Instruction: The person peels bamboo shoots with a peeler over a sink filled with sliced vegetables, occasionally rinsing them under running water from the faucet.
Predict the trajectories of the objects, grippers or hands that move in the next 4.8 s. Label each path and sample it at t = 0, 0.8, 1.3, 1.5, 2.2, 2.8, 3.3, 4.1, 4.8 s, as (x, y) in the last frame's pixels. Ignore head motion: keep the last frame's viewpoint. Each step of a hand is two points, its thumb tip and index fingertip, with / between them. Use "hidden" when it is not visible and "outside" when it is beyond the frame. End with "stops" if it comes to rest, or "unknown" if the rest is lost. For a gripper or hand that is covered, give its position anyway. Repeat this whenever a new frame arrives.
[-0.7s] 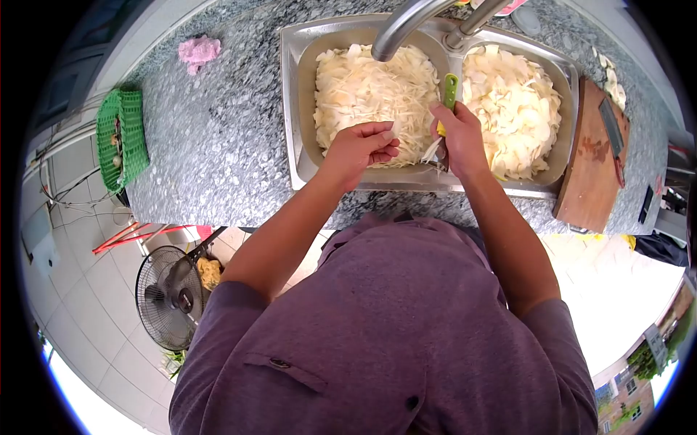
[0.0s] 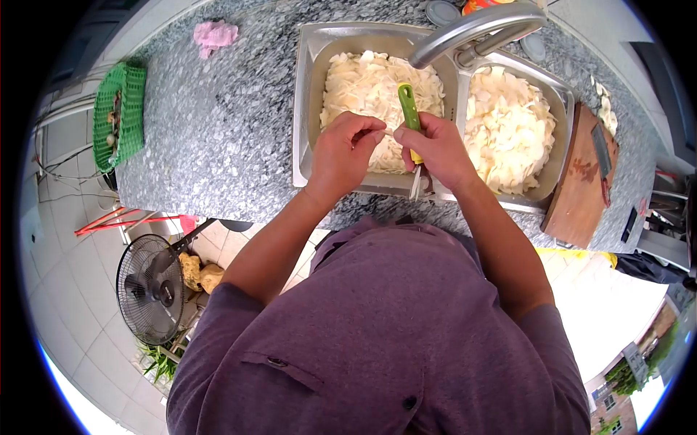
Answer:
green and yellow handled peeler: (415, 141) (408, 146) (429, 128) (428, 127) (404, 118) (410, 122) (408, 125) (424, 100) (415, 117)
small pale bamboo shoot piece: (389, 133) (386, 152) (382, 154) (390, 157) (392, 170) (390, 171) (392, 176) (393, 164) (388, 159)
left hand: (379, 135)/(379, 125) (383, 157)/(378, 161) (380, 151)/(381, 162) (383, 160)/(387, 170) (384, 168)/(390, 173) (380, 172)/(381, 162) (383, 175)/(388, 167) (381, 169)/(384, 162) (377, 164)/(380, 156)
right hand: (398, 133)/(401, 140) (391, 142)/(394, 146) (422, 100)/(417, 116) (431, 94)/(417, 111) (402, 81)/(391, 101) (410, 87)/(398, 103) (407, 90)/(398, 106) (429, 64)/(421, 79) (420, 80)/(408, 97)

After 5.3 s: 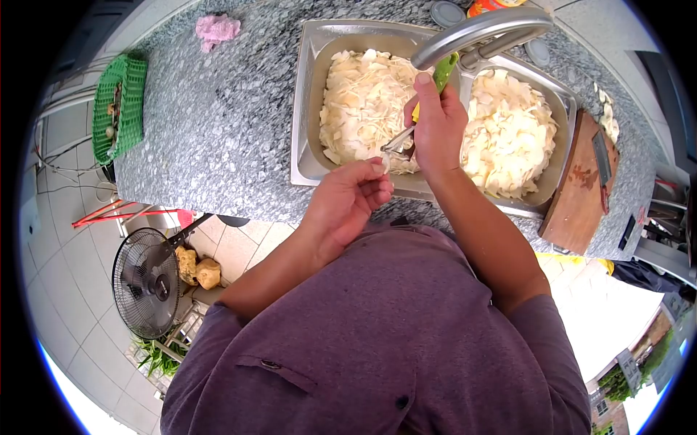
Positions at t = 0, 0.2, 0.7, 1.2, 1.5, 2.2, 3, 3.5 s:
green and yellow handled peeler: (419, 109) (431, 108) (420, 124) (419, 120) (420, 121) (438, 109) (383, 113) (401, 84)
metal faucet lever: (485, 52) (485, 52) (485, 52) (485, 52) (485, 52) (485, 52) (508, 48) (498, 64)
left hand: (377, 168)/(380, 160) (377, 170)/(380, 164) (381, 172)/(386, 164) (379, 170)/(385, 156) (378, 172)/(382, 159) (378, 173)/(380, 157) (394, 122)/(388, 118) (417, 89)/(410, 89)
right hand: (424, 75)/(414, 90) (434, 77)/(425, 91) (422, 92)/(411, 107) (421, 89)/(413, 103) (422, 88)/(413, 103) (444, 80)/(436, 91) (499, 53)/(504, 47) (496, 88)/(499, 90)

